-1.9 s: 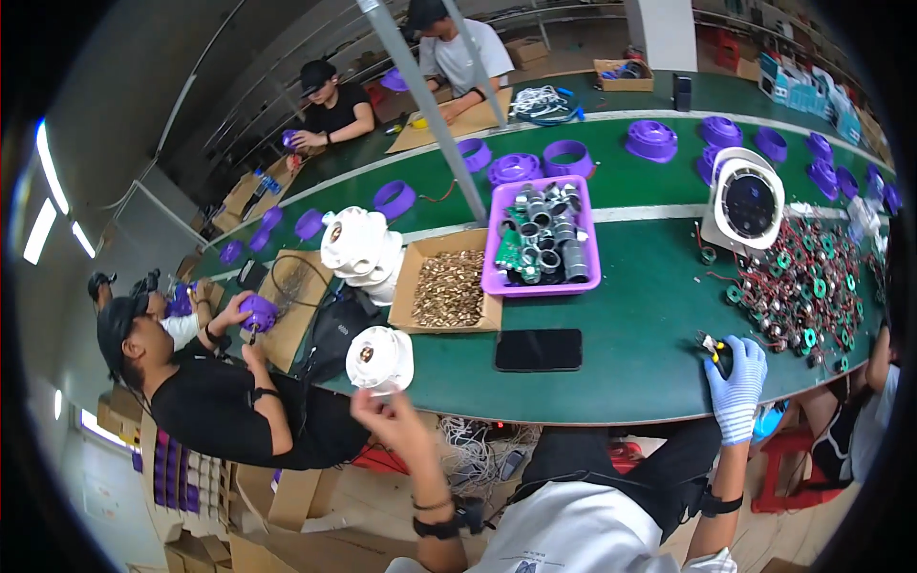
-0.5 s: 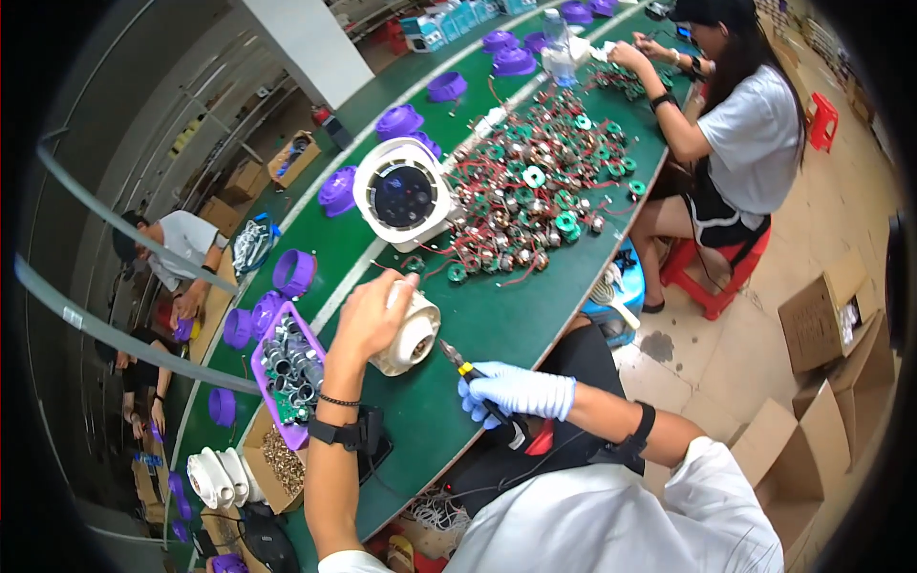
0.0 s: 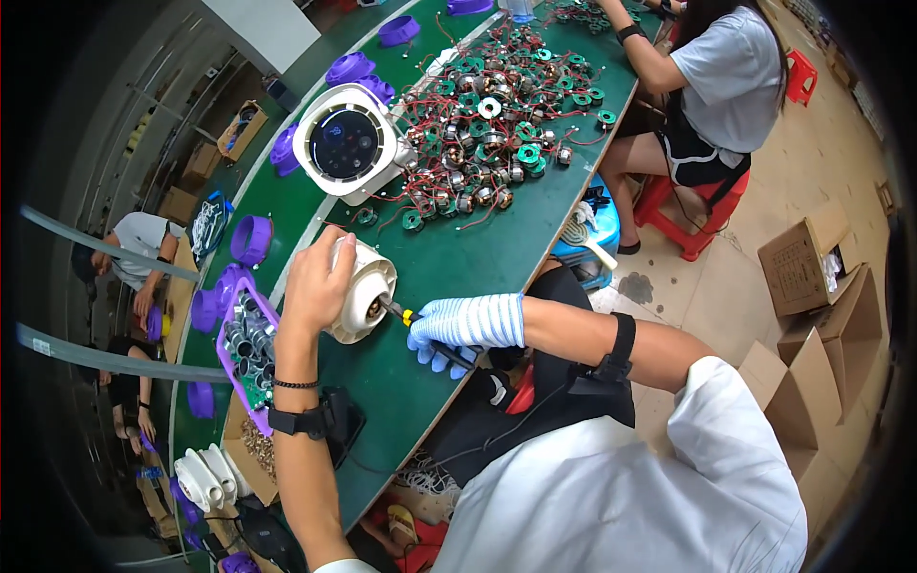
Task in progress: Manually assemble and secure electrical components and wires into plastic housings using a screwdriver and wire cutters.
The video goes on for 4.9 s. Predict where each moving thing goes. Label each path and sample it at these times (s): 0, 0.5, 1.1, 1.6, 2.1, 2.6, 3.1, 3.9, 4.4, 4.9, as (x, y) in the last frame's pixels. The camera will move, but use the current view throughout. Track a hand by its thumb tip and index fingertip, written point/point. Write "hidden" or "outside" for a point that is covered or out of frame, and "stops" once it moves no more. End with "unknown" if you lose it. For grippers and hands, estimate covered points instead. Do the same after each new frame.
yellow and black wire cutters: (405, 315) (400, 307) (404, 309) (391, 309) (402, 295) (423, 341) (497, 284) (478, 280) (466, 275) (448, 335)
white plastic housing: (358, 291) (363, 290) (376, 268) (373, 279) (379, 269) (357, 259) (315, 277) (312, 158) (281, 127) (281, 127)
motor stator with green circuit board: (375, 307) (380, 301) (377, 293) (375, 287) (385, 273) (394, 320) (458, 252) (442, 273) (429, 264) (405, 316)
left hand: (352, 239)/(348, 245) (376, 233)/(366, 231) (384, 251)/(372, 226) (389, 247)/(373, 223) (398, 236)/(379, 215) (379, 226)/(362, 201) (327, 255)/(292, 225) (301, 169)/(306, 170) (302, 275)/(289, 256) (408, 340)/(390, 307)
right hand: (409, 343)/(420, 358) (418, 326)/(425, 317) (396, 328)/(414, 345) (379, 326)/(402, 337) (399, 320)/(411, 323) (432, 352)/(443, 344) (493, 307)/(494, 288) (479, 295)/(476, 269) (463, 293)/(461, 270) (445, 368)/(447, 361)

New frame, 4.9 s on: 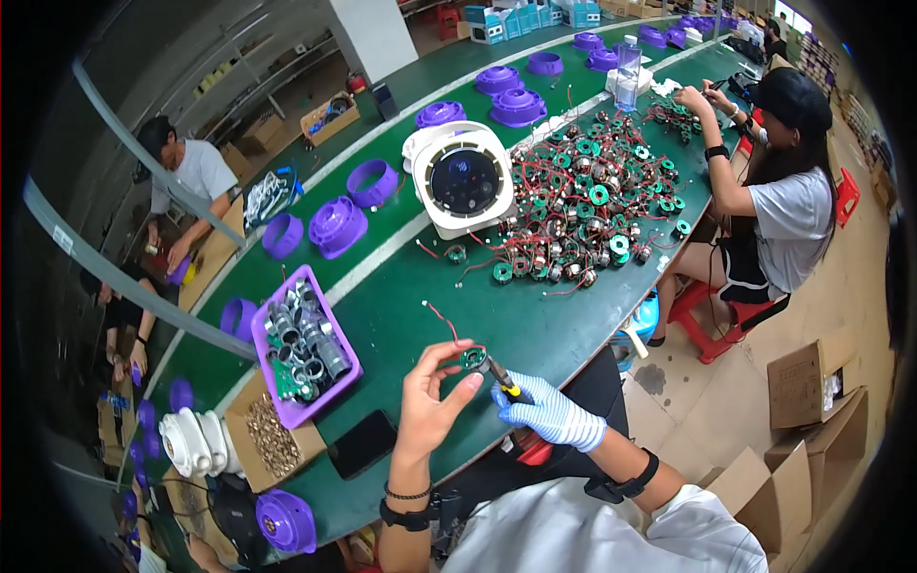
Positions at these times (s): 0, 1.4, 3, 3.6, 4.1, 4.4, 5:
yellow and black wire cutters: (509, 385) (503, 379) (525, 332) (523, 330) (525, 333) (524, 335) (474, 348)
motor stator with green circuit board: (456, 255) (456, 255) (456, 255) (456, 255) (450, 256) (442, 267) (439, 330)
left hand: (479, 382)/(467, 347) (464, 384)/(447, 363) (460, 377)/(448, 359) (450, 368)/(441, 347) (452, 269)/(431, 254) (449, 277)/(436, 264) (438, 343)/(417, 329)
right hand: (499, 414)/(501, 408) (519, 404)/(525, 371) (533, 351)/(544, 323) (528, 349)/(538, 316) (527, 351)/(540, 319) (524, 349)/(536, 323) (480, 372)/(494, 340)

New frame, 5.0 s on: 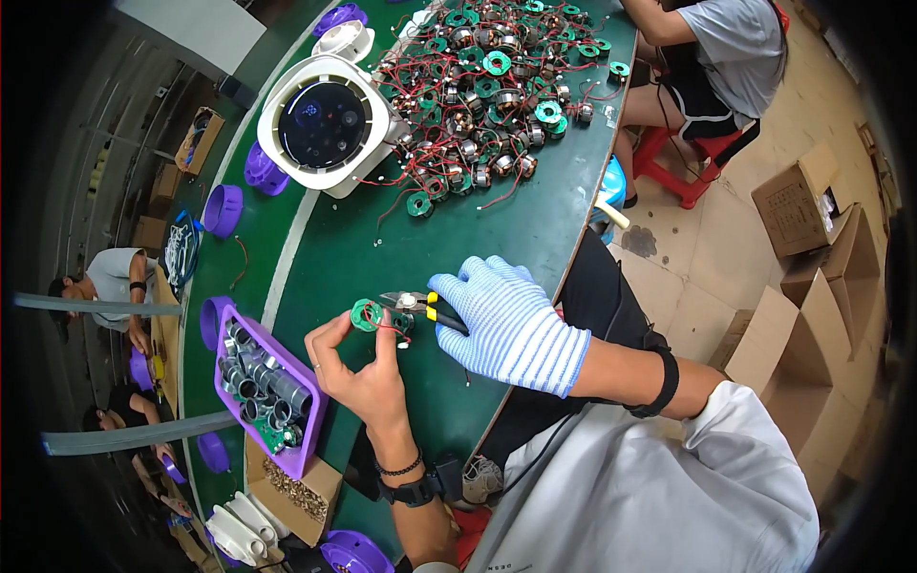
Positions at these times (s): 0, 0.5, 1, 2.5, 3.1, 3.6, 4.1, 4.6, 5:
yellow and black wire cutters: (426, 307) (420, 316) (428, 320) (468, 272) (438, 283) (436, 292) stops
motor stator with green circuit board: (418, 205) (418, 205) (418, 205) (390, 226) (380, 292) (386, 295) stops
left hand: (384, 320)/(351, 318) (384, 327)/(354, 328) (391, 328)/(360, 330) (407, 229)/(383, 222) (379, 296)/(367, 276) (387, 298)/(372, 283) stops
right hand: (445, 332)/(445, 286) (440, 340)/(439, 290) (443, 335)/(451, 314) (479, 289)/(475, 247) (451, 303)/(451, 261) (446, 309)/(443, 267) stops

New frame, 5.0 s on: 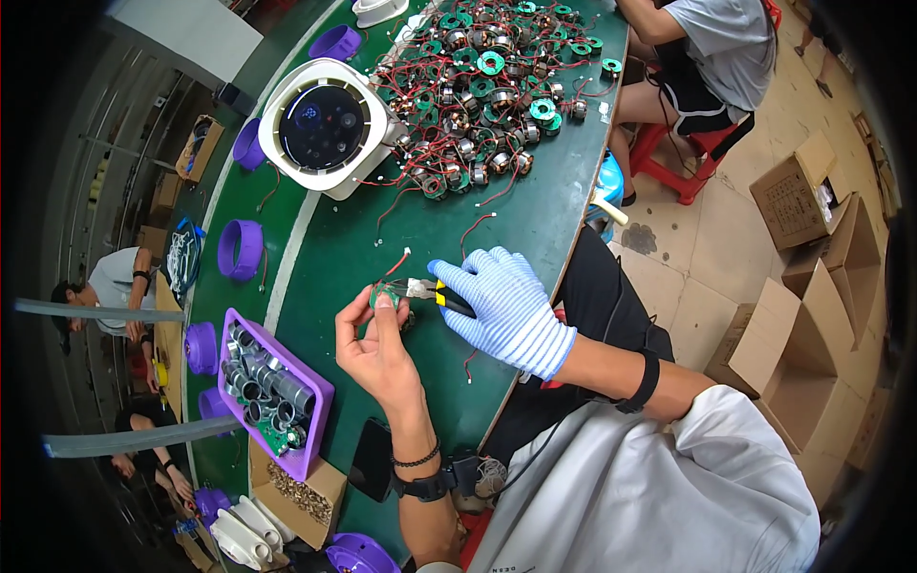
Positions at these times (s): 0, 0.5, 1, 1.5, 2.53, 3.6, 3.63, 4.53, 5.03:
yellow and black wire cutters: (434, 292) (433, 293) (434, 290) (433, 291) (427, 288) (497, 228) (500, 225) (499, 232) (480, 241)
motor stator with green circuit board: (384, 297) (386, 300) (385, 298) (383, 298) (386, 298) (363, 316) (365, 316) hidden hidden
motor stator with green circuit board: hidden hidden hidden hidden (434, 186) (434, 186) (434, 186) (417, 216) (395, 227)
left hand: (381, 298)/(372, 289) (388, 300)/(373, 291) (386, 299)/(371, 288) (386, 300)/(371, 291) (383, 299)/(370, 288) (350, 312)/(350, 301) (351, 313)/(349, 301) (399, 240)/(388, 240) (397, 240)/(390, 226)
right hand: (449, 309)/(440, 266) (449, 308)/(438, 270) (449, 309)/(440, 268) (447, 306)/(443, 277) (439, 304)/(428, 263) (484, 247)/(480, 191) (487, 245)/(483, 190) (488, 247)/(492, 202) (479, 259)/(477, 210)

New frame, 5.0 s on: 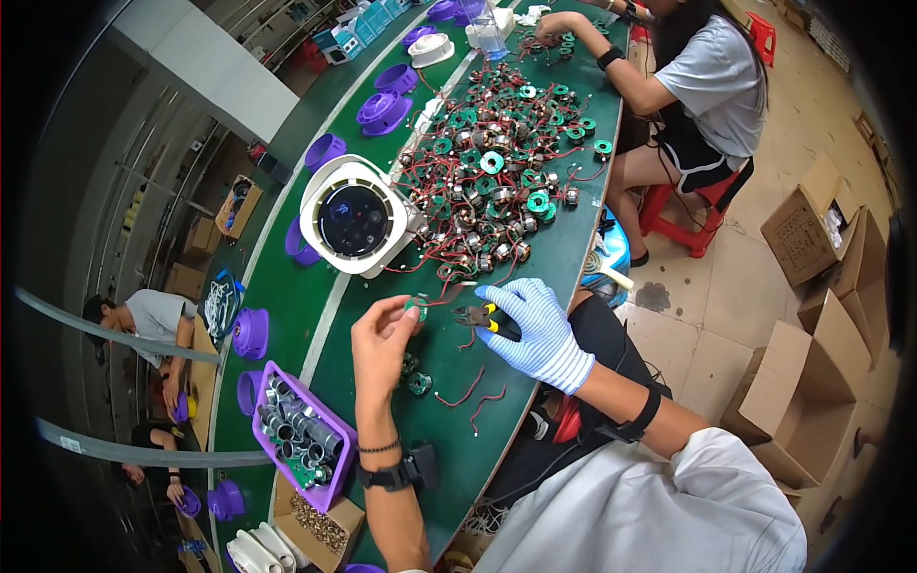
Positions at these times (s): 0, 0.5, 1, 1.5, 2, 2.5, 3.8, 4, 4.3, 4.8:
yellow and black wire cutters: (487, 318) (463, 335) (462, 337) (461, 339) (462, 341) (462, 328) (506, 318) (497, 319) (471, 339) (465, 344)
motor stator with green circuit board: (415, 307) (413, 349) (422, 350) (426, 349) (429, 352) (414, 351) (422, 333) (422, 333) (422, 333) hidden
motor stator with green circuit board: hidden (449, 269) (449, 269) (449, 269) (449, 269) (449, 269) (410, 314) (396, 333) (405, 344) (416, 339)
left hand: (419, 314)/(414, 301) (412, 352)/(403, 340) (426, 355)/(412, 338) (428, 354)/(417, 339) (428, 356)/(418, 340) (412, 352)/(407, 339) (423, 326)/(404, 308) (413, 343)/(397, 321) (421, 354)/(405, 328) (428, 357)/(409, 327)
right hand: (486, 332)/(484, 292) (475, 350)/(469, 309) (476, 353)/(467, 313) (473, 355)/(467, 314) (474, 355)/(473, 326) (474, 342)/(476, 315) (493, 329)/(500, 300) (487, 334)/(495, 302) (477, 354)/(476, 320) (475, 358)/(472, 322)

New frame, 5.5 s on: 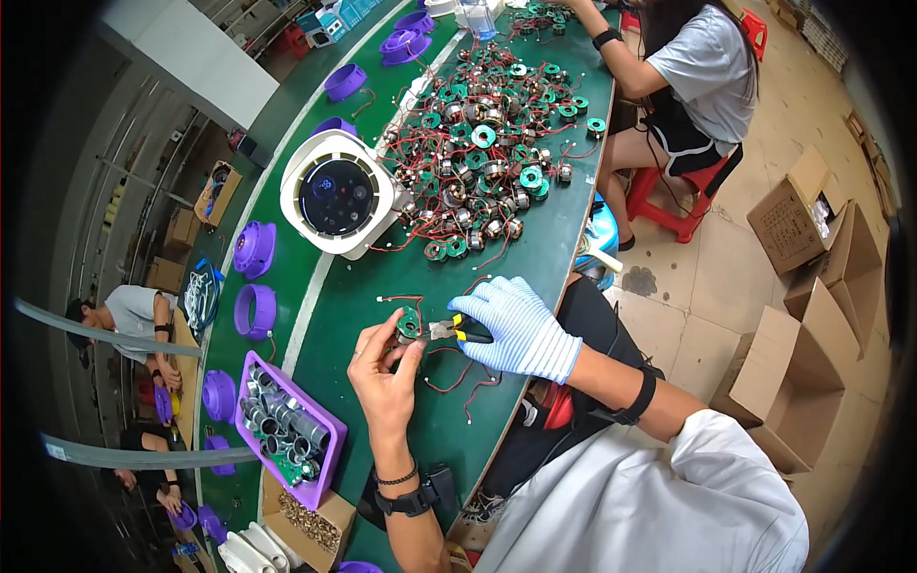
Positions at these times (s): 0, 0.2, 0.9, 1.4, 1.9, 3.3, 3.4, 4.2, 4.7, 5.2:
yellow and black wire cutters: (454, 328) (455, 328) (455, 329) (456, 333) (458, 334) (461, 337) (462, 337) (460, 335) (454, 326) (482, 319)
motor stator with green circuit board: (408, 324) (409, 325) (409, 326) (413, 329) (415, 331) (419, 332) (420, 332) (417, 331) (400, 333) (366, 346)
left hand: (418, 346)/(399, 312) (418, 346)/(400, 312) (419, 347)/(401, 312) (421, 347)/(405, 312) (423, 349)/(408, 314) (428, 348)/(413, 313) (428, 348)/(413, 313) (422, 348)/(411, 315) (410, 348)/(393, 318) (389, 356)/(367, 330)
right hand: (468, 344)/(459, 304) (468, 345)/(459, 305) (467, 345)/(458, 310) (469, 350)/(460, 315) (469, 348)/(466, 320) (473, 353)/(467, 323) (473, 353)/(467, 323) (469, 344)/(474, 323) (470, 343)/(472, 314) (493, 332)/(485, 294)

